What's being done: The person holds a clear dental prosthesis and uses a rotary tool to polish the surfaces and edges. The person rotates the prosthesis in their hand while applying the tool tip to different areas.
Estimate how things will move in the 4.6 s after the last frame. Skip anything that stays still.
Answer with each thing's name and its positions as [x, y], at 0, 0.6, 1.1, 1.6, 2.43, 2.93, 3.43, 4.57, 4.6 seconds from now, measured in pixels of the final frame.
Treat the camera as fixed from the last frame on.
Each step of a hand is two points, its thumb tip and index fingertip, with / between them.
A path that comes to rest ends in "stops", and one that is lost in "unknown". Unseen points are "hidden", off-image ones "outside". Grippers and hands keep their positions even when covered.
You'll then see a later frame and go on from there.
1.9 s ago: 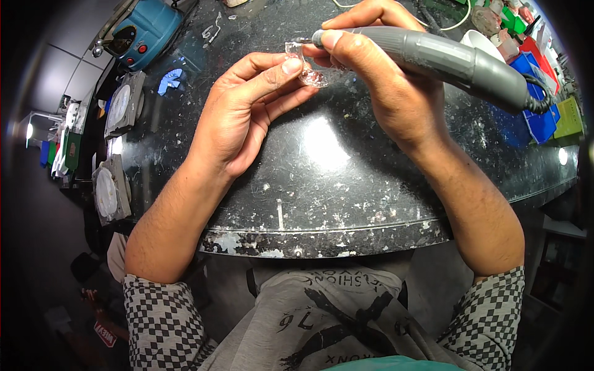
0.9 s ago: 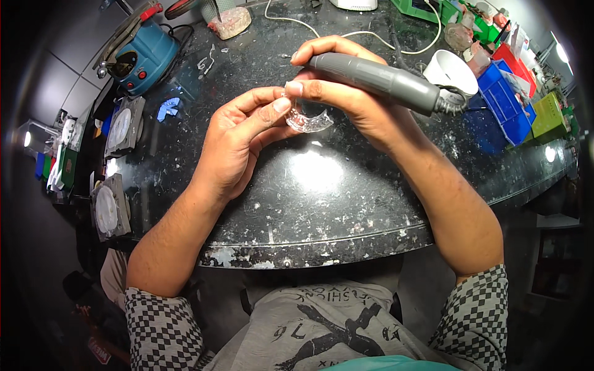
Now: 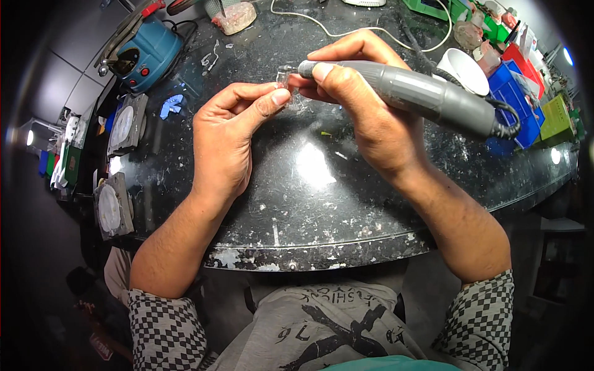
clear dental prosthesis: [288, 83] [288, 90] [288, 95] [294, 101] [291, 102] [290, 101] [291, 101] [295, 105] [295, 106]
right hand: [319, 69]/[313, 64] [311, 79]/[309, 73] [308, 82]/[306, 77] [302, 80]/[307, 77] [307, 71]/[308, 72] [304, 72]/[306, 72] [309, 76]/[309, 77] [316, 74]/[312, 74] [316, 74]/[311, 74]

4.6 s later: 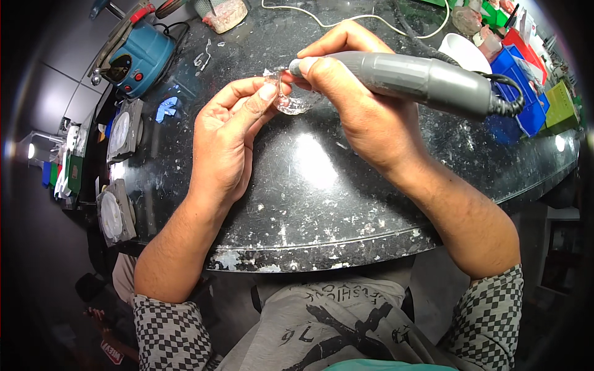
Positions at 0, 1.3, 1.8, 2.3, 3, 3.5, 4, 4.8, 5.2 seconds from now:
clear dental prosthesis: [289, 100] [303, 106] [288, 92] [280, 87] [279, 89] [279, 88] [279, 87] [296, 104] [287, 78]
gray rotary tool: [397, 75] [381, 71] [402, 65] [402, 74] [399, 76] [398, 75] [399, 69] [380, 79] [384, 46]
left hand: [265, 90]/[272, 83] [283, 101]/[283, 89] [271, 92]/[270, 84] [278, 99]/[271, 79] [278, 101]/[270, 81] [279, 101]/[272, 83] [279, 102]/[274, 82] [281, 98]/[285, 79] [269, 91]/[268, 65]
right hand: [306, 66]/[303, 65] [297, 75]/[293, 48] [317, 33]/[308, 28] [300, 66]/[302, 73] [297, 67]/[307, 78] [296, 66]/[306, 76] [297, 66]/[305, 76] [296, 70]/[289, 42] [306, 65]/[290, 32]

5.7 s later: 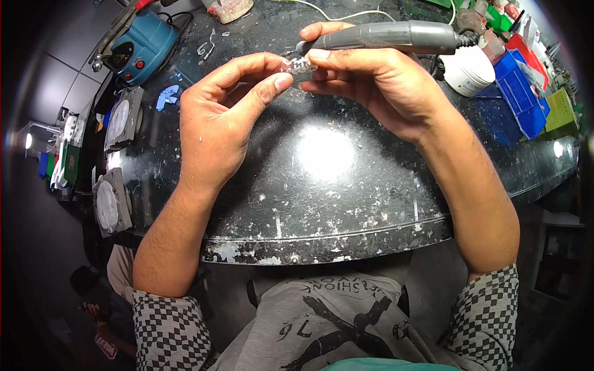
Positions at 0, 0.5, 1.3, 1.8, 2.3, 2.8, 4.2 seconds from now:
clear dental prosthesis: [300, 68] [301, 67] [274, 53] [280, 56] [283, 57] stops
gray rotary tool: [381, 35] [396, 61] [423, 46] [428, 55] [426, 57] [424, 58] [421, 59]
left hand: [282, 85]/[280, 62] [285, 80]/[282, 63] [258, 66]/[257, 47] [265, 72]/[263, 54] [268, 77]/[268, 56] stops
right hand: [319, 52]/[302, 39] [302, 70]/[310, 25] [340, 11]/[331, 9] [325, 30]/[331, 32] [318, 37]/[328, 38] [314, 40]/[325, 44] [311, 43]/[321, 52]

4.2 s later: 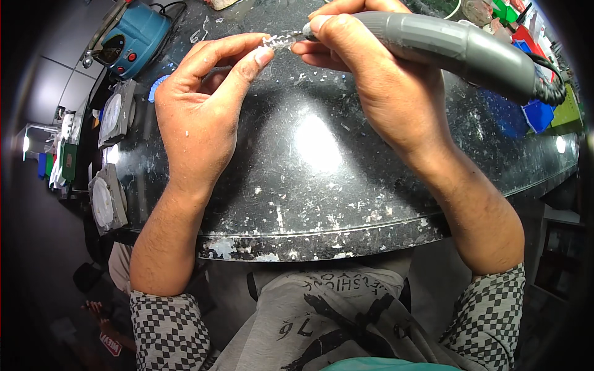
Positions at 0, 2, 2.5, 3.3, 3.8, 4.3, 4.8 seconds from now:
gray rotary tool: [430, 39] [425, 39] [426, 39] [430, 29] [438, 32] stops
right hand: [306, 21]/[317, 30] [301, 28]/[308, 34] [309, 12]/outside outside [310, 8]/[321, 14] [310, 14]/[323, 24] [310, 15]/[320, 25]

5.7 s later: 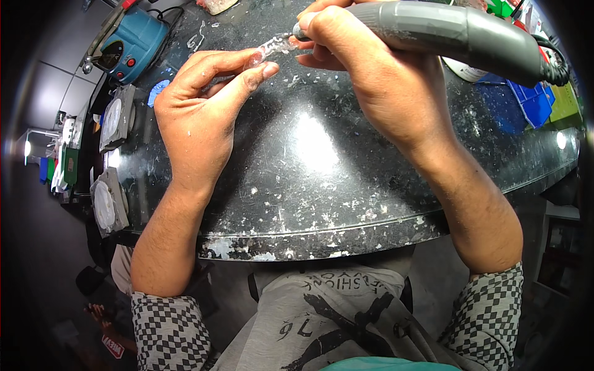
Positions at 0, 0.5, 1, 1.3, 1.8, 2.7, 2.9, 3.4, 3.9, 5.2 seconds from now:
gray rotary tool: [427, 26] [427, 25] [424, 25] [425, 26] [419, 33] [415, 30] [419, 30] [415, 32] [414, 32] [430, 18]
right hand: [296, 19]/[310, 31] [296, 20]/[310, 30] [300, 19]/[312, 29] [297, 22]/[308, 32] [283, 27]/[294, 36] [284, 34]/[293, 45] [287, 24]/[302, 37] [290, 27]/[305, 37] [289, 32]/[301, 40] [299, 2]/outside

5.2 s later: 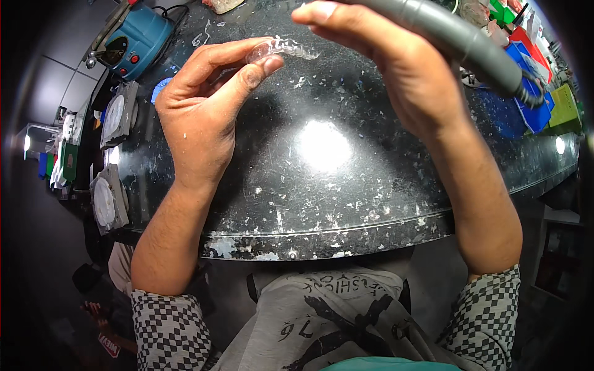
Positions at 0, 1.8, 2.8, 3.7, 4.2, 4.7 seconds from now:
clear dental prosthesis: [281, 48] [276, 42] [276, 44] [295, 40] [270, 32] [271, 34]
gray rotary tool: [436, 26] [436, 40] [433, 48] [412, 26] [436, 40] [437, 43]
left hand: [258, 68]/[259, 44] [261, 66]/[261, 43] [263, 67]/[262, 43] [267, 71]/[264, 39] [250, 53]/[246, 33] [251, 56]/[248, 32]
right hand: [310, 6]/outside [309, 23]/[319, 25] [301, 33]/[309, 27] [331, 14]/outside [315, 7]/outside [299, 21]/[314, 11]

